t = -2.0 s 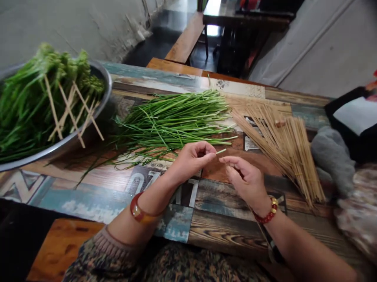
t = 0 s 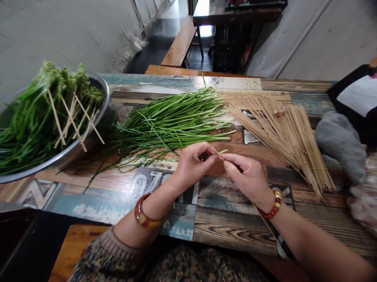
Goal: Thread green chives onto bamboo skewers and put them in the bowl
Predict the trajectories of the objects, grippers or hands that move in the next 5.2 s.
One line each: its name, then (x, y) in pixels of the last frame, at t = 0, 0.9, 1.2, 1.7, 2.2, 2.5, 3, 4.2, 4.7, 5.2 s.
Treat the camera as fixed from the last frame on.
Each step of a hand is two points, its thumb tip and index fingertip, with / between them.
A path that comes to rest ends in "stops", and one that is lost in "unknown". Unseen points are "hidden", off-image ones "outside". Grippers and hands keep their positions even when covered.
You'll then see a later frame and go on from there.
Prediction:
green chive stalk: (219, 153) (221, 155) (220, 154) (219, 152) (222, 155) (220, 157) (203, 168) (201, 169) (213, 162) (214, 162)
left hand: (216, 156)/(216, 159) (220, 158)/(219, 162) (219, 156)/(219, 158) (217, 156)/(218, 159) (219, 157)/(221, 161) (217, 155)/(216, 155) (200, 152)/(202, 154) (197, 139)/(198, 141) (216, 152)/(218, 155) (217, 154)/(217, 159)
right hand: (225, 162)/(216, 158) (225, 162)/(219, 163) (224, 160)/(220, 163) (222, 160)/(222, 163) (224, 158)/(223, 156) (224, 160)/(222, 154) (219, 167)/(216, 163) (220, 166)/(217, 162) (222, 163)/(217, 158) (222, 163)/(216, 158)

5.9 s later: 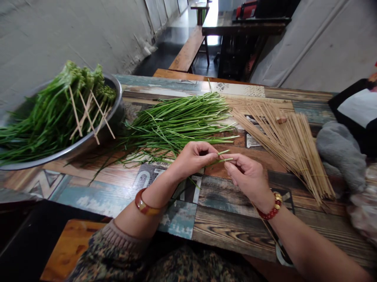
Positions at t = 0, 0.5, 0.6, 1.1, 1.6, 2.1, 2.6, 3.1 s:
green chive stalk: (219, 154) (219, 154) (219, 155) (221, 158) (221, 157) (222, 159) (210, 162) hidden
left hand: (221, 157)/(219, 161) (223, 158)/(219, 164) (223, 159)/(219, 164) (223, 161)/(221, 166) (222, 160)/(220, 167) (222, 162)/(220, 169) (210, 145)/(212, 144) (220, 142)/(216, 143)
right hand: (225, 163)/(219, 160) (225, 165)/(225, 146) (225, 165)/(224, 149) (223, 163)/(224, 157) (223, 164)/(223, 155) (223, 162)/(224, 161) (222, 163)/(219, 161) (227, 161)/(225, 160)

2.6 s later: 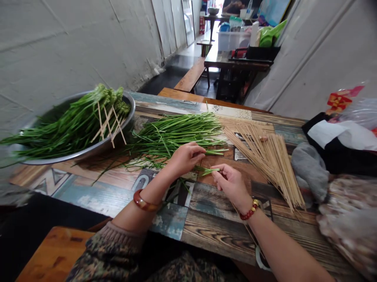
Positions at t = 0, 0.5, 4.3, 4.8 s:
bamboo skewer: (237, 212) (238, 212) (236, 209) (235, 203)
left hand: (204, 156)/(206, 155) (213, 154)/(210, 155) (220, 165)/(216, 170) (217, 160)/(213, 169)
right hand: (213, 172)/(211, 170) (217, 170)/(216, 169) (220, 168)/(222, 163) (219, 167)/(220, 161)

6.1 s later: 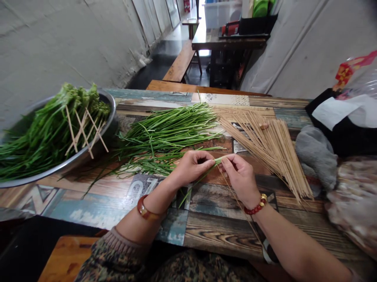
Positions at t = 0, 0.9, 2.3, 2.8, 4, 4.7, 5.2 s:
bamboo skewer: (238, 202) (236, 209) (238, 210) (240, 212) (241, 212) (239, 209) (238, 205)
green chive stalk: (203, 176) (206, 169) (203, 172) (204, 173) (202, 175) (201, 176) (214, 163)
green chive stalk: hidden hidden (210, 154) (210, 154) (210, 158) (213, 161) (214, 161)
left hand: (216, 162)/(215, 167) (215, 160)/(213, 164) (211, 157)/(211, 159) (210, 157)/(211, 160) (211, 160)/(212, 160) (214, 162)/(213, 166) (217, 164)/(211, 172)
right hand: (223, 160)/(220, 164) (214, 166)/(213, 173) (216, 167)/(214, 173) (216, 167)/(215, 173) (215, 167)/(214, 173) (216, 165)/(217, 175) (217, 162)/(218, 164)

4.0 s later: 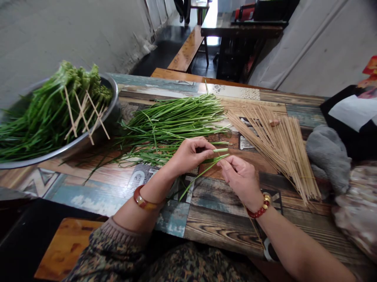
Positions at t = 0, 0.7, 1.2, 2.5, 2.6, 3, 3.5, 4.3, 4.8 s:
bamboo skewer: (245, 209) (243, 206) (242, 201) (241, 210) (242, 209) (233, 204) stops
green chive stalk: (206, 169) (205, 169) (220, 157) (218, 158) (219, 158) (203, 167) (203, 166) (202, 168) (200, 169)
left hand: (217, 153)/(217, 154) (220, 156)/(218, 160) (223, 159)/(216, 166) (222, 158)/(218, 167) (222, 159)/(219, 168) (199, 139)/(201, 139) (200, 141)/(201, 144) (200, 148)/(202, 150) (195, 148)/(198, 150)
right hand: (220, 161)/(219, 168) (221, 159)/(221, 170) (223, 157)/(223, 158) (220, 164)/(219, 173) (219, 163)/(220, 175) (216, 167)/(214, 177) (218, 166)/(214, 176) (217, 167)/(215, 177) (217, 169)/(215, 179)

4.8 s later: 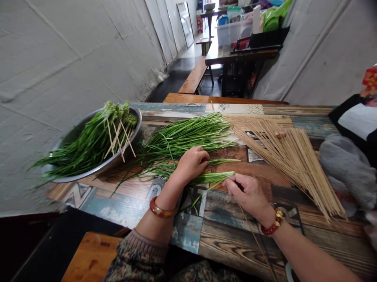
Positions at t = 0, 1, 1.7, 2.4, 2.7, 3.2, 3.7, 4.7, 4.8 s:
bamboo skewer: (245, 218) (251, 219) (255, 224) (256, 221) stops
green chive stalk: (212, 181) (216, 178) (220, 181) (221, 183) stops
green chive stalk: hidden (223, 160) (225, 163) (228, 165) stops
left hand: (206, 161)/(209, 163) (224, 163)/(222, 164) (227, 166)/(227, 168) (228, 167)/(227, 169) stops
right hand: (228, 181)/(226, 191) (230, 178)/(226, 184) (229, 176)/(226, 170) (232, 175)/(228, 170) (232, 176)/(228, 170) (232, 175)/(228, 170) (232, 175)/(229, 170) (233, 175)/(232, 165) (233, 174)/(233, 166)

